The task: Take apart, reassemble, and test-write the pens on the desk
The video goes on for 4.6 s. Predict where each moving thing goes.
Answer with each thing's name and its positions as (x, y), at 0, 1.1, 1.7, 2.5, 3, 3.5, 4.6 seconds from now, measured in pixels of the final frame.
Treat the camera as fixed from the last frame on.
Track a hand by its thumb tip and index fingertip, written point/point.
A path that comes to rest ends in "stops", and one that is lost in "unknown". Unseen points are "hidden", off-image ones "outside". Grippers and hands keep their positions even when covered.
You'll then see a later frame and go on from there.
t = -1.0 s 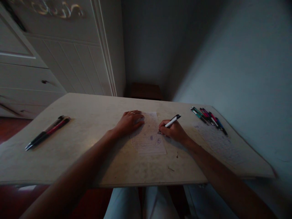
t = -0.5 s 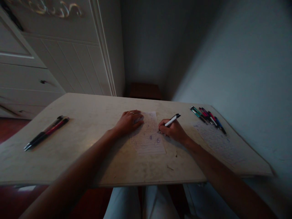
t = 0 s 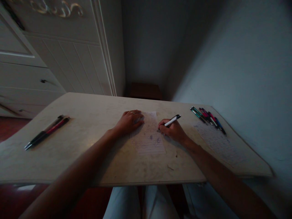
white pen with black grip: (171, 122) (170, 122) (171, 121) (182, 113) (173, 117) (170, 120) (169, 121)
right hand: (160, 128)/(159, 130) (159, 127)/(159, 130) (160, 126)/(160, 128) (170, 112)/(172, 112) (162, 120)/(164, 121) (161, 124)/(160, 125) (160, 126)/(160, 127)

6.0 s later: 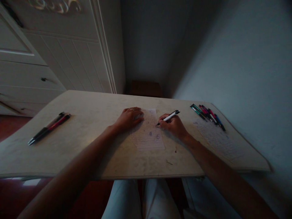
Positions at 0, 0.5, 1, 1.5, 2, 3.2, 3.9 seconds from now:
white pen with black grip: (168, 117) (180, 110) (172, 112) (167, 116) stops
right hand: (160, 122)/(160, 123) (169, 110)/(170, 113) (163, 113)/(168, 121) (158, 120)/(160, 124) (157, 120)/(159, 124) (157, 121)/(160, 126) (159, 119)/(162, 124)

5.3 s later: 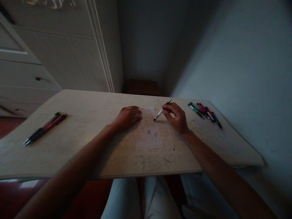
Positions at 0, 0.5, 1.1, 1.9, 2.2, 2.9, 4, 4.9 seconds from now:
white pen with black grip: (162, 111) (160, 113) (162, 113) (199, 93) (191, 96) (189, 108) (191, 113) (191, 113)
left hand: (141, 117)/(142, 113) (141, 117)/(141, 113) (141, 117)/(141, 113) (140, 116)/(141, 112) (140, 116)/(141, 113) (139, 114)/(139, 112) (96, 109)/(99, 106) (56, 124)/(61, 123)
right hand: (164, 111)/(161, 107) (161, 114)/(159, 113) (163, 113)/(159, 113) (184, 97)/(180, 97) (188, 96)/(182, 105) (192, 109)/(188, 109) (175, 112)/(172, 112) (172, 113)/(170, 113)

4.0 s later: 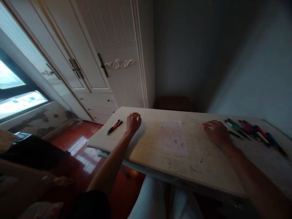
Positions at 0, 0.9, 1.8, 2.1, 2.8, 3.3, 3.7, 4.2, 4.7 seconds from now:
pink-red pen: (116, 127) hidden (171, 113) (173, 115) (176, 116) (182, 116) (179, 118) (178, 119) (181, 119)
black pen grip section: (111, 131) hidden (176, 122) (179, 121) (184, 120) (191, 120) (190, 122) (188, 122) (191, 122)
left hand: (138, 118)/(140, 116) (119, 125)/(120, 125) (170, 110)/(167, 107) (171, 112)/(168, 109) (175, 114)/(171, 115) (184, 119)/(181, 112) (186, 119)/(184, 119) (185, 117)/(179, 121) (187, 123)/(183, 118)
right hand: (205, 126)/(202, 126) (201, 127)/(199, 127) (192, 124)/(190, 125) (185, 123)/(182, 127) (188, 121)/(190, 128) (195, 118)/(195, 129) (194, 118)/(193, 130) (192, 119)/(191, 129) (196, 117)/(194, 130)

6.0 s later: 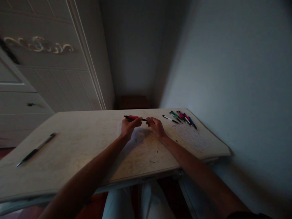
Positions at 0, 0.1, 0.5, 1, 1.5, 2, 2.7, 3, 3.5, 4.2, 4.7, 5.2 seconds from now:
black pen grip section: (144, 120) (144, 120) (143, 120) (143, 120) (148, 120) (146, 121) (146, 122) (146, 122) (145, 122) (149, 122) stops
left hand: (142, 118)/(140, 119) (142, 118)/(140, 119) (142, 117)/(139, 119) (141, 116)/(139, 118) (145, 123)/(143, 119) (144, 120)/(141, 121) (146, 121)/(143, 121) (145, 119)/(143, 121) (143, 117)/(141, 121) stops
right hand: (148, 117)/(147, 125) (148, 118)/(147, 124) (146, 119)/(146, 122) (146, 119)/(145, 122) (152, 114)/(155, 126) (148, 116)/(150, 129) (147, 117)/(152, 127) (148, 117)/(150, 128) (144, 122)/(144, 124) (143, 122)/(145, 121) stops

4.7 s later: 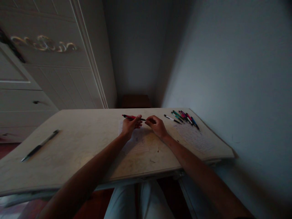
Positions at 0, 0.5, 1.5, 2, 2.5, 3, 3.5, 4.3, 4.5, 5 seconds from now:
pink-red pen: (134, 117) (133, 117) (133, 117) (139, 120) (143, 119) (143, 121) (142, 117) (144, 121) stops
left hand: (142, 115)/(140, 121) (142, 115)/(139, 120) (138, 113)/(138, 118) (142, 117)/(144, 120) (142, 116)/(140, 114) (140, 114)/(138, 120) (142, 115)/(139, 114) (141, 115)/(139, 122) (144, 118)/(140, 112) (139, 114)/(137, 123)
right hand: (145, 121)/(147, 122) (146, 121)/(146, 120) (155, 124)/(148, 122) (146, 123)/(142, 121) (150, 121)/(148, 123) (149, 122)/(147, 124) (149, 121)/(146, 119) (146, 124)/(144, 122) stops

